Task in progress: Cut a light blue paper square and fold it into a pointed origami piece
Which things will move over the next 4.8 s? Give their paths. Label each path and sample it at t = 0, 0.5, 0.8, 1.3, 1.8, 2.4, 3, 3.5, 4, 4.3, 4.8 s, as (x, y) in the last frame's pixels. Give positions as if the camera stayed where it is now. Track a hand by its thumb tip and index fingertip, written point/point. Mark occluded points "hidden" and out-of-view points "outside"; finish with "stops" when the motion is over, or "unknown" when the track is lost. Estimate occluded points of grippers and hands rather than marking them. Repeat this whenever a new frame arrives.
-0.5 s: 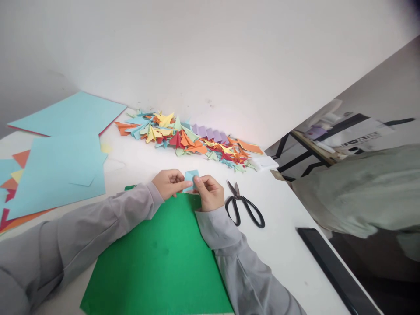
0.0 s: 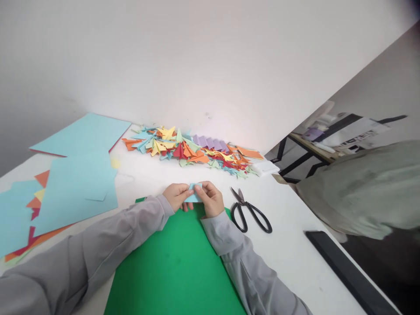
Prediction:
light blue origami piece: (194, 193) (191, 197) (191, 189) (188, 182) (188, 184) (189, 182) (189, 181) (187, 185) (184, 181) (184, 187) (185, 187)
left hand: (198, 191)/(191, 200) (198, 192)/(190, 201) (196, 193)/(187, 196) (191, 185)/(184, 192) (193, 187)/(187, 194) (191, 182)/(186, 190) (182, 185)/(188, 181) (186, 182)/(184, 183) (183, 180)/(178, 177) (187, 187)/(186, 179) (186, 181)/(182, 180)
right hand: (196, 186)/(196, 190) (188, 186)/(194, 190) (189, 178)/(192, 184) (187, 177)/(189, 187) (187, 178)/(188, 192) (192, 173)/(193, 192) (197, 171)/(190, 189) (194, 176)/(192, 179) (186, 181)/(189, 186) (189, 182)/(191, 186) (192, 187)/(189, 183)

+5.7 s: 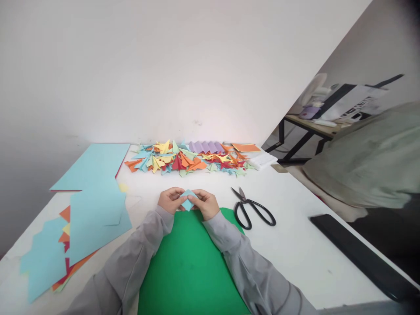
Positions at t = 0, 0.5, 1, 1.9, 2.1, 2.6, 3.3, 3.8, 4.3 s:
right hand: (187, 197)/(188, 194) (188, 197)/(188, 195) (189, 196)/(187, 193) (189, 196)/(188, 193) (191, 195)/(189, 192) (190, 196)/(189, 192) (195, 194)/(195, 191) (195, 194)/(194, 191) (193, 191)/(189, 192)

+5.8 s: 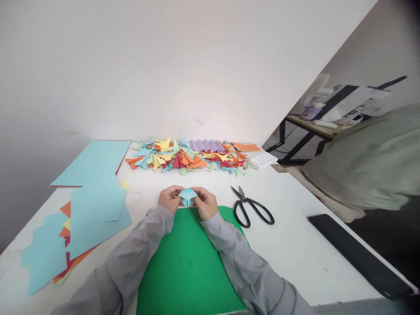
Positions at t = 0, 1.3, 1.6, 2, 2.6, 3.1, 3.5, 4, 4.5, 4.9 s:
left hand: (188, 194)/(186, 191) (188, 196)/(188, 194) (188, 194)/(189, 195) (181, 185)/(186, 192) (189, 199)/(187, 192) (189, 198)/(188, 192) (191, 200)/(189, 192) (185, 187)/(186, 191) (187, 190)/(188, 192) (189, 192)/(187, 194)

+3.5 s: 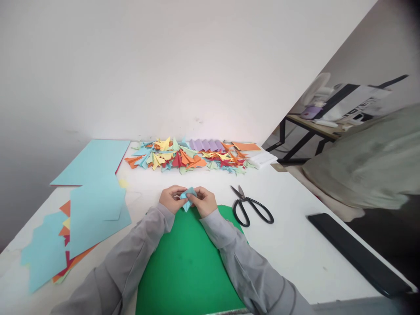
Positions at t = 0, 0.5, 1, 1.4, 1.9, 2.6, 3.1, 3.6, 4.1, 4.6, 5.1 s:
left hand: (190, 199)/(188, 191) (184, 186)/(185, 190) (186, 189)/(187, 191) (189, 191)/(186, 193) (191, 195)/(188, 193) (188, 193)/(187, 193) (187, 193)/(187, 195) (185, 192)/(187, 194) (187, 194)/(188, 193) (188, 195)/(187, 194) (190, 196)/(190, 195)

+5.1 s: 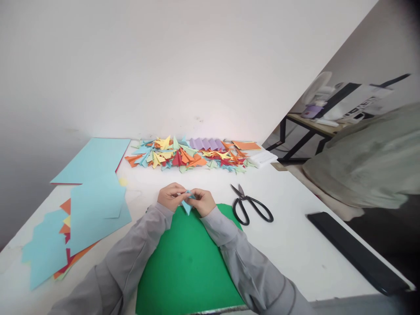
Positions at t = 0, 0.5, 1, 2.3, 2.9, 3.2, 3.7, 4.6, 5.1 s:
light blue origami piece: (188, 202) (187, 204) (186, 204) (186, 203) (186, 204) (185, 203) (189, 200) (189, 198) (186, 192)
left hand: (190, 194)/(190, 193) (192, 196)/(189, 197) (187, 191)/(189, 195) (183, 189)/(187, 189) (186, 192)/(187, 193) (186, 190)/(186, 192) (189, 196)/(189, 189) (189, 194)/(187, 189) (183, 189)/(180, 185)
right hand: (183, 200)/(186, 198) (182, 201)/(185, 199) (182, 201)/(185, 199) (184, 200)/(185, 199) (181, 202)/(186, 200) (181, 202)/(185, 201) (184, 198)/(187, 197) (186, 196)/(189, 194) (191, 188)/(189, 189)

